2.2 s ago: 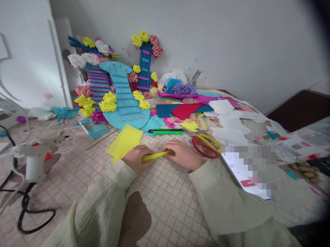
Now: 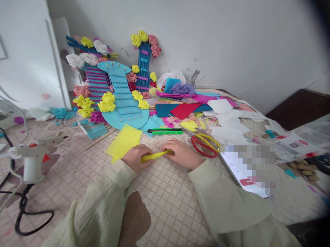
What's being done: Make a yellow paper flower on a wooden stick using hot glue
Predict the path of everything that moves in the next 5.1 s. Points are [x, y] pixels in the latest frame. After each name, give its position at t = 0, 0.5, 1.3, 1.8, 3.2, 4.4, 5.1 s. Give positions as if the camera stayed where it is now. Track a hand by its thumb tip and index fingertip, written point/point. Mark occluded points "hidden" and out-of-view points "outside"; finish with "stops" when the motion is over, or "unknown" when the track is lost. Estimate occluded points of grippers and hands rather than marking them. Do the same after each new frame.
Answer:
folded yellow paper strip: [155, 156] [156, 152] [175, 163] [180, 180] [171, 174] [170, 161] [155, 145]
white spool of clear thread: hidden [190, 142] [168, 149] [168, 164] [166, 162] [178, 148] [166, 162]
left hand: [151, 159]/[153, 157] [149, 155]/[151, 154] [161, 165]/[163, 164] [159, 172]/[168, 172] [158, 168]/[166, 168] [159, 165]/[159, 164] [155, 150]/[152, 149]
right hand: [163, 155]/[162, 155] [188, 141]/[191, 144] [178, 156]/[174, 157] [178, 169]/[169, 168] [174, 157]/[166, 159] [185, 137]/[185, 138] [162, 151]/[160, 150]

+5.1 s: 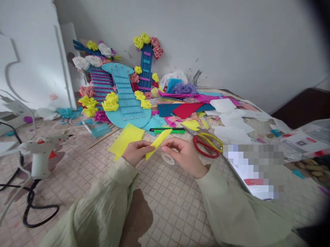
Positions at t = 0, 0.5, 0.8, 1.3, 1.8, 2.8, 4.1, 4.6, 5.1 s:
folded yellow paper strip: [157, 143] [157, 140] [163, 142] [162, 146] [162, 148] [162, 148] [159, 158] [162, 151] [162, 150]
white spool of clear thread: [168, 159] [171, 159] [173, 160] [174, 161] [173, 161] [173, 162] [172, 167] [175, 162] [174, 161]
left hand: [158, 148]/[154, 147] [156, 144]/[153, 145] [161, 148]/[157, 148] [159, 144]/[160, 146] [160, 147]/[160, 147] [160, 145]/[160, 146] [162, 147]/[163, 150] [161, 147]/[162, 146] [162, 150]/[161, 149]
right hand: [165, 148]/[163, 147] [166, 147]/[168, 140] [165, 146]/[163, 143] [166, 147]/[164, 148] [165, 149]/[164, 151] [165, 148]/[165, 150] [162, 159]/[159, 157] [165, 151]/[163, 152] [166, 150]/[165, 153]

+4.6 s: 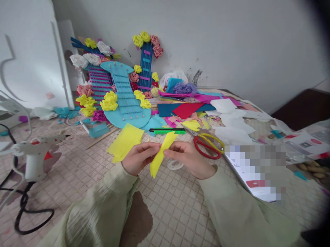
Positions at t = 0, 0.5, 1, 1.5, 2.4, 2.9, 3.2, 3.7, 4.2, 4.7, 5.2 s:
folded yellow paper strip: [162, 152] [162, 151] [156, 148] [159, 152] [162, 154] [162, 155] stops
white spool of clear thread: [175, 164] [175, 163] [167, 162] [168, 163] [171, 167] [172, 167] [172, 167] [173, 168] [173, 167] [173, 169] [174, 170]
left hand: [161, 149]/[162, 147] [162, 151]/[161, 150] [157, 147]/[155, 147] [161, 152]/[159, 152] [162, 154]/[161, 155] [163, 154]/[162, 155] [163, 155]/[162, 155] [163, 155]/[162, 155] [163, 156]/[162, 154] [162, 152]/[162, 155] [162, 153]/[161, 156]
right hand: [166, 153]/[163, 153] [166, 151]/[165, 154] [167, 153]/[166, 142] [165, 154]/[176, 150] [165, 157]/[178, 151] [165, 157]/[179, 151] [165, 157]/[179, 151] [166, 156]/[180, 151] [166, 157]/[167, 149] [167, 157]/[162, 153] [167, 158]/[162, 154]

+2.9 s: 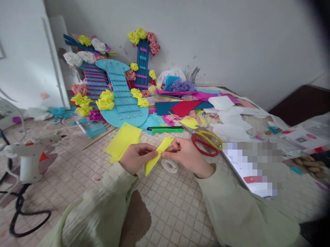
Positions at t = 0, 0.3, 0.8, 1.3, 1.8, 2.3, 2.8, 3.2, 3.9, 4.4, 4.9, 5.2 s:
folded yellow paper strip: [159, 153] [159, 153] [160, 153] [159, 153] [160, 155] [160, 155] [160, 155] [159, 154] [156, 152] [153, 150] [150, 149] [149, 148]
white spool of clear thread: [170, 165] [170, 165] [170, 166] [171, 165] [171, 168] [171, 168] [170, 167] [168, 165] [165, 163] [167, 154] [157, 161] [159, 161]
left hand: [160, 153]/[160, 153] [160, 153]/[160, 153] [160, 154]/[160, 153] [161, 155]/[160, 153] [159, 151]/[160, 153] [159, 151]/[159, 155] [163, 155]/[159, 156] [161, 152]/[159, 154] [158, 150]/[156, 152] [155, 148]/[153, 149] [153, 146]/[150, 148] [152, 146]/[149, 147]
right hand: [163, 155]/[177, 149] [163, 156]/[176, 149] [164, 155]/[178, 149] [163, 155]/[164, 147] [164, 156]/[160, 151] [164, 156]/[160, 152] [162, 156]/[160, 153] [164, 154]/[160, 152] [166, 150]/[160, 147] [162, 157]/[158, 143] [159, 155]/[153, 163] [161, 147]/[154, 153]

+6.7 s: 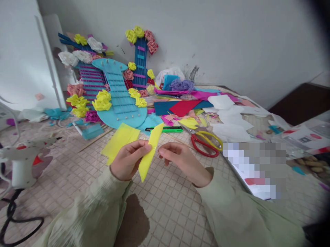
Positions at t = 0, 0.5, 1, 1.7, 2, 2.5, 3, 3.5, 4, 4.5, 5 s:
folded yellow paper strip: [151, 150] [154, 152] [156, 153] [157, 152] [157, 152] [157, 152] [158, 152] [157, 153] [153, 150] [148, 146] [153, 150]
white spool of clear thread: hidden hidden hidden hidden hidden hidden hidden hidden [164, 155] [170, 149] [173, 151]
left hand: [154, 147]/[151, 149] [158, 150]/[156, 151] [159, 151]/[157, 149] [159, 152]/[158, 151] [159, 152]/[159, 153] [158, 152]/[160, 149] [157, 150]/[161, 149] [160, 153]/[163, 150] [155, 148]/[157, 146] [151, 146]/[152, 144] [156, 149]/[156, 147]
right hand: [160, 150]/[159, 154] [159, 152]/[159, 155] [159, 152]/[158, 154] [159, 153]/[157, 151] [159, 153]/[158, 150] [159, 153]/[158, 151] [159, 151]/[158, 150] [159, 153]/[158, 150] [159, 159]/[156, 150] [164, 151]/[165, 151] [163, 151]/[168, 152]

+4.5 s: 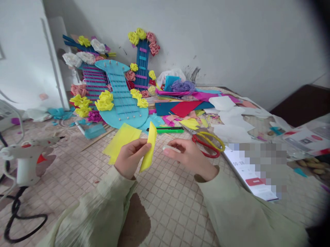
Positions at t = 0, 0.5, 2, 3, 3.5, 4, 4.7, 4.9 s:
folded yellow paper strip: [150, 146] [155, 150] [159, 149] [159, 147] [157, 150] [153, 149] [155, 151] [156, 151]
left hand: [153, 145]/[154, 144] [157, 148]/[158, 147] [158, 149]/[158, 144] [161, 149]/[162, 146] [160, 149]/[161, 148] [155, 145]/[156, 149] [157, 146]/[157, 147] [158, 147]/[158, 147]

